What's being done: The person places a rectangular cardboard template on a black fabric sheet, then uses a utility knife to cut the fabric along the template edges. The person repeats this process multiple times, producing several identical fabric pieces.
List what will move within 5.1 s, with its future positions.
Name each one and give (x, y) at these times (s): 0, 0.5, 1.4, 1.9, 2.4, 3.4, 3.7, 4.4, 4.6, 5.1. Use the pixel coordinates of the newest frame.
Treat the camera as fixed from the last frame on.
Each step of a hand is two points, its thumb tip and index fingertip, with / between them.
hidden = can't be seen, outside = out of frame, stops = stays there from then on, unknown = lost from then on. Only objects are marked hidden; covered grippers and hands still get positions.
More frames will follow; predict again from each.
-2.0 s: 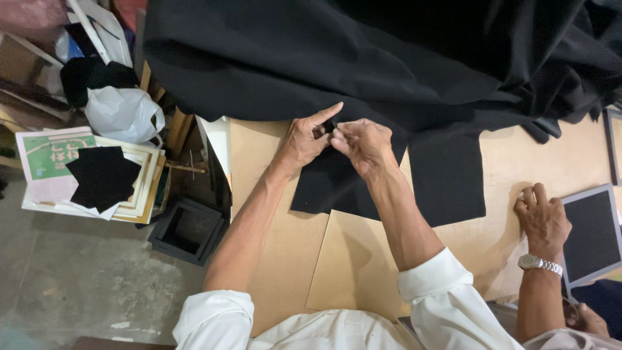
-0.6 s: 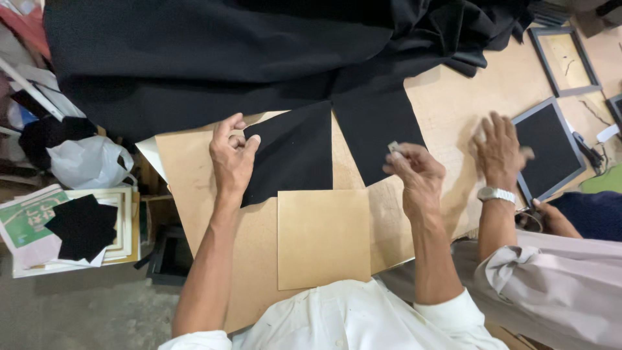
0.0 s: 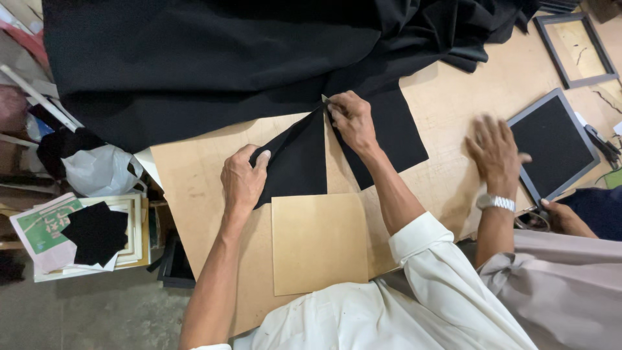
tan cardboard template: (319, 242) (319, 242) (319, 242) (319, 242) (319, 242) (319, 242) (319, 242) (343, 252) (438, 221) (410, 189)
small utility knife blade: (326, 100) (324, 102) (345, 183) hidden hidden (342, 197) (388, 191) (397, 190) stops
square black fabric piece: (294, 160) (295, 161) (340, 184) (380, 204) (490, 107) hidden hidden hidden hidden hidden
right hand: (332, 108)/(328, 102) (329, 109)/(327, 103) (347, 193)/(345, 186) (338, 205)/(339, 197) (556, 137)/(518, 106) (342, 205)/(342, 204) (395, 197)/(397, 190) (384, 257)/(385, 244) (465, 250)/(478, 247) (434, 217)/(442, 216)

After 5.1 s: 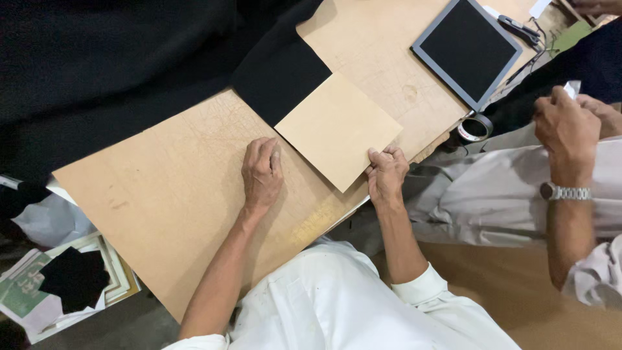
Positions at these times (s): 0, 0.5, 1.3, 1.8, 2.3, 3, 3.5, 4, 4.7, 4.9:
tan cardboard template: (339, 131) (339, 131) (246, 210) (246, 210) (246, 210) (246, 210) (255, 237) (151, 295) (247, 171) (244, 166)
large black fabric sheet: (136, 63) (136, 63) (136, 63) (136, 63) (146, 36) (124, 89) (118, 76) stops
left hand: (277, 152)/(276, 140) (267, 148)/(270, 136) (178, 187)/(163, 178) (202, 200)/(170, 190) (121, 92)/(106, 88) (53, 102)/outside (227, 244)/(198, 239) outside/(89, 333) (209, 207)/(199, 194) (203, 202)/(193, 188)
right hand: (374, 151)/(383, 148) (375, 153)/(385, 148) (332, 152)/(333, 142) (314, 151)/(314, 132) (309, 131)/(300, 121) (230, 228)/(225, 216) (292, 256)/(299, 223) (228, 299)/(220, 268) (297, 181)/(295, 161) (292, 177)/(291, 156)

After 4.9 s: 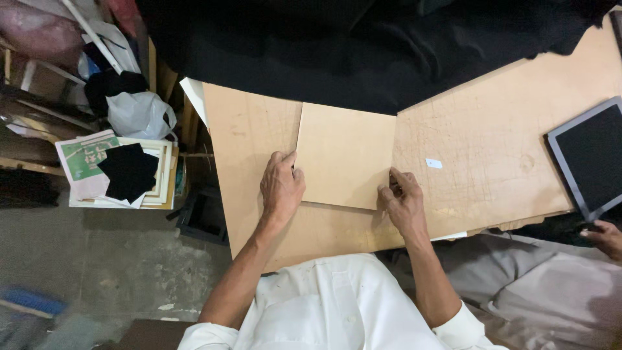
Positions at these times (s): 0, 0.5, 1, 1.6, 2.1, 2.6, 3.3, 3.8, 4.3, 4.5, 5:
small utility knife blade: (433, 163) (433, 163) (433, 163) (433, 163) (433, 163) (433, 170) (433, 169) (410, 123) (310, 98) stops
left hand: (297, 170)/(294, 153) (296, 173)/(293, 158) (298, 175)/(295, 159) (299, 176)/(295, 158) (302, 176)/(296, 158) (311, 174)/(306, 152) (357, 190)/(346, 137) (356, 187)/(343, 126) (352, 175)/(343, 124) (350, 168)/(346, 131) (351, 170)/(349, 132)
right hand: (382, 188)/(389, 169) (380, 192)/(387, 171) (382, 194)/(389, 174) (383, 194)/(390, 172) (385, 191)/(394, 171) (437, 181)/(440, 168) (438, 176)/(440, 166) (411, 134)/(410, 126) (320, 99)/(317, 95) (320, 105)/(313, 98) (321, 110)/(321, 106)

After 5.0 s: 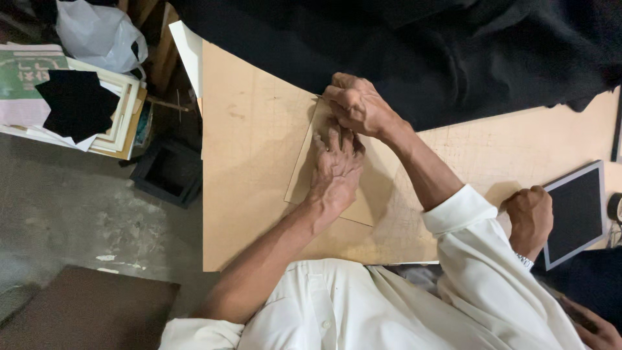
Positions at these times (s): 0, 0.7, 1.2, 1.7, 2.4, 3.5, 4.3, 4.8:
tan cardboard template: (342, 163) (342, 163) (342, 163) (343, 174) (469, 214) (323, 47) (345, 168) hidden
small utility knife blade: (322, 96) (381, 126) (426, 132) stops
square black fabric piece: hidden hidden hidden hidden (337, 173) (239, 237) (103, 176) (61, 98)
left hand: (348, 179)/(356, 139) (343, 183)/(351, 133) (348, 197)/(347, 134) (307, 196)/(286, 182) (312, 209)/(311, 209) (203, 266)/(203, 260) (85, 170)/(76, 165) (51, 114)/(34, 98)
right hand: (332, 106)/(333, 101) (400, 133)/(391, 129) (440, 140)/(436, 134) (373, 205)/(389, 190) (494, 258)/(509, 246) (362, 77)/(371, 64) (378, 194)/(387, 182) unknown

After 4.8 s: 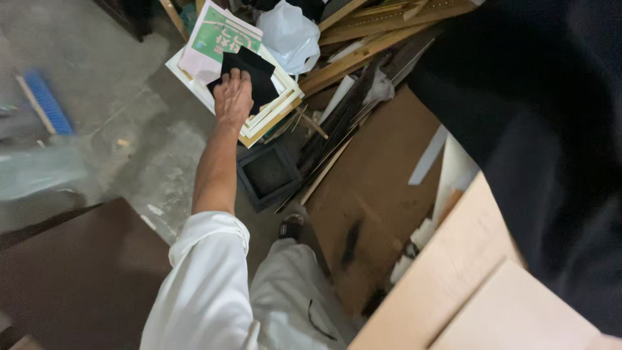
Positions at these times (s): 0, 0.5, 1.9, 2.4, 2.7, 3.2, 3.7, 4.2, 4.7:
tan cardboard template: hidden hidden (518, 341) outside outside outside outside stops
large black fabric sheet: (544, 146) (544, 146) (544, 146) (544, 146) (544, 146) (544, 146) (544, 146) (599, 172) (542, 188)
left hand: (247, 96)/(245, 78) (300, 207)/(290, 200) outside/(463, 331) outside/(458, 303) (453, 331)/(449, 292) (479, 322)/(473, 295) (480, 157)/(469, 140) (491, 80)/(447, 25) (494, 301)/(491, 260)

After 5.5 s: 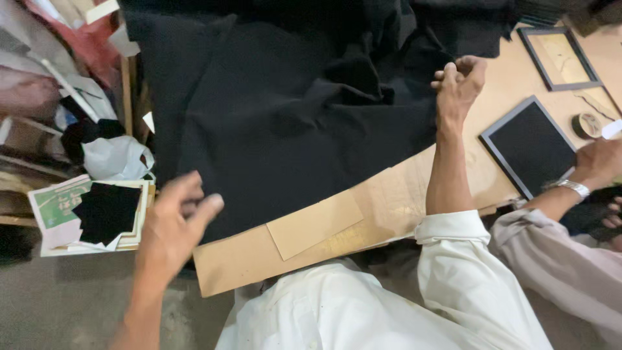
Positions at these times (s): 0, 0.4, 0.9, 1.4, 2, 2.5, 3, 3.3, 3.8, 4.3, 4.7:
tan cardboard template: (316, 226) (316, 226) (316, 226) (316, 226) (316, 226) (312, 207) (325, 251) (305, 238) (335, 211) (310, 205) (270, 189)
large black fabric sheet: (296, 105) (305, 80) (289, 64) (278, 75) (279, 95) (279, 95) (279, 95) (280, 83) (316, 88) (323, 100) (332, 115)
left hand: (212, 204)/(194, 183) (173, 59)/(125, 42) (132, 40)/(121, 40) (171, 74)/(143, 53) (276, 242)/(261, 224) (291, 242)/(268, 226) (283, 271)/(288, 251) (272, 277)/(268, 249) (309, 257)/(299, 237) (292, 251)/(284, 231) (253, 234)/(236, 213)
right hand: (453, 68)/(460, 64) (409, 40)/(425, 2) (448, 2)/outside (452, 11)/outside (361, 190)/(370, 174) (354, 209)/(356, 195) (421, 140)/(432, 136) (448, 87)/(459, 97) (487, 84)/(469, 82) unknown

